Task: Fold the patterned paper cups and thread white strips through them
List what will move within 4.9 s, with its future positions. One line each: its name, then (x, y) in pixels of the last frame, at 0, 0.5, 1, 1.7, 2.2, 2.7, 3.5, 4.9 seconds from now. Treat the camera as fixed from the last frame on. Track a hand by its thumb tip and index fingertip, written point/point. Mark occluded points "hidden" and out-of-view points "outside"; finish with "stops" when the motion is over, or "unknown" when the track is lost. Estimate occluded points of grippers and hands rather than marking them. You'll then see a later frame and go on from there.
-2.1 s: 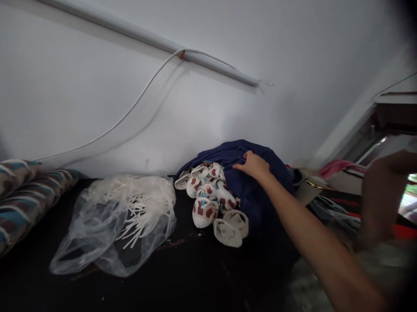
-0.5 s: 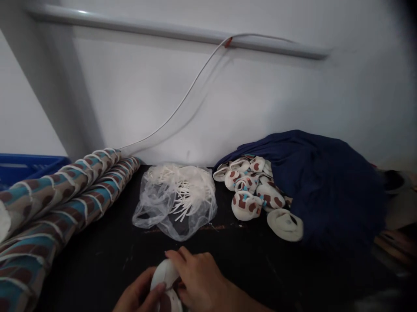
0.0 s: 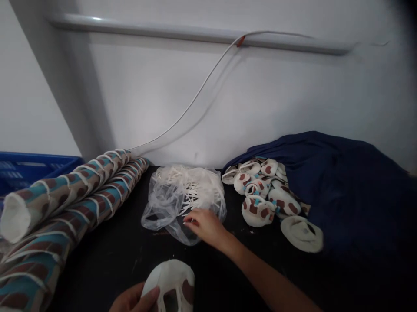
patterned fabric shoe upper (cup-shaped): (171, 294) (166, 295) (169, 292) (168, 302) (168, 300) (166, 297) (166, 296) (168, 267)
white elastic strip: hidden (186, 219) (175, 293) (171, 307) (169, 306) (171, 295) (169, 296) hidden
small red-handled threading tool: (192, 221) (186, 210) (187, 283) (187, 299) (184, 298) (181, 293) (183, 287) hidden
right hand: (185, 228)/(181, 224) (182, 213)/(180, 213) (177, 298)/(173, 298) (176, 308)/outside (175, 305)/(175, 307) (187, 302)/(175, 301) (185, 303)/(179, 305) unknown

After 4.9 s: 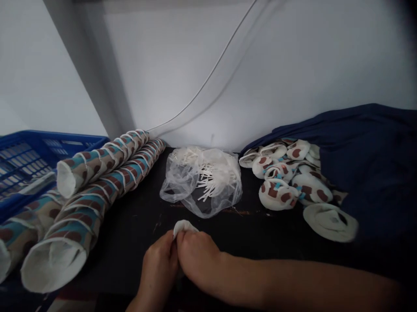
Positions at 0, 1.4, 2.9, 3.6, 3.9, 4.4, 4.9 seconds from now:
patterned fabric shoe upper (cup-shaped): (183, 232) (179, 260) (174, 238) (176, 245) (175, 246) (170, 244) (174, 262)
white elastic strip: hidden (178, 257) (173, 266) (180, 266) (181, 263) (168, 261) (183, 269)
small red-handled threading tool: hidden (192, 247) (193, 247) (196, 247) (198, 243) (191, 252) (193, 261)
left hand: (176, 238)/(180, 248) (174, 262)/(174, 258) unknown

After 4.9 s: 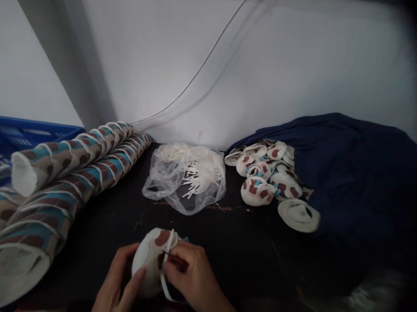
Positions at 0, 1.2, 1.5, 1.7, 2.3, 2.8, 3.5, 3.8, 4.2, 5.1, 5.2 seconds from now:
patterned fabric shoe upper (cup-shaped): (155, 260) (147, 254) (147, 255) (146, 255) (146, 254) (147, 255) (151, 258) (151, 257) (142, 245) (152, 255) (154, 256)
white elastic strip: (164, 267) (157, 278) (156, 280) (154, 283) (155, 281) (157, 275) (160, 259) (160, 255) (149, 276) (150, 281) (151, 282)
small red-handled threading tool: (175, 258) (167, 266) (167, 267) (166, 267) (164, 262) (163, 261) hidden hidden hidden (170, 241) (173, 240)
left hand: (149, 261)/(149, 244) (155, 259)/(150, 271) (155, 259)/(152, 262) (153, 259)/(144, 274) (154, 256)/(146, 269) (154, 255)/(153, 247) (150, 277)/(160, 250) (151, 273)/(160, 249) (147, 254)/(148, 238) (154, 243)/(156, 237) (157, 245)/(159, 237)
right hand: (168, 265)/(169, 276) (162, 270)/(154, 282) (159, 271)/(157, 282) (160, 269)/(158, 277) (170, 262)/(158, 267) (169, 261)/(160, 270) (167, 273)/(159, 280) (166, 267)/(159, 272) (157, 255)/(150, 261) (173, 243)/(166, 253) (170, 246)/(164, 257)

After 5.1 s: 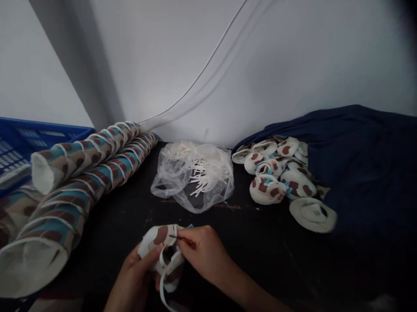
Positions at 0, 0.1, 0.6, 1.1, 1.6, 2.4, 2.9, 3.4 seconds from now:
white elastic strip: (162, 277) (163, 278) (176, 275) (171, 278) (177, 265) (173, 268) (171, 268) (173, 279)
small red-handled threading tool: (180, 238) (183, 238) (184, 238) hidden hidden (185, 266) (181, 270) (176, 264)
left hand: (165, 240)/(166, 234) (168, 242)/(168, 234) (176, 251)/(175, 254) (164, 249)/(168, 238) (172, 250)/(172, 240) (171, 259)/(168, 241) (167, 253)/(164, 247) (167, 258)/(162, 245)
right hand: (183, 240)/(176, 250) (180, 243)/(175, 254) (185, 246)/(182, 246) (185, 267)/(172, 260) (174, 274)/(169, 285) (174, 273)/(173, 291) (173, 275)/(171, 294) (177, 266)/(174, 280)

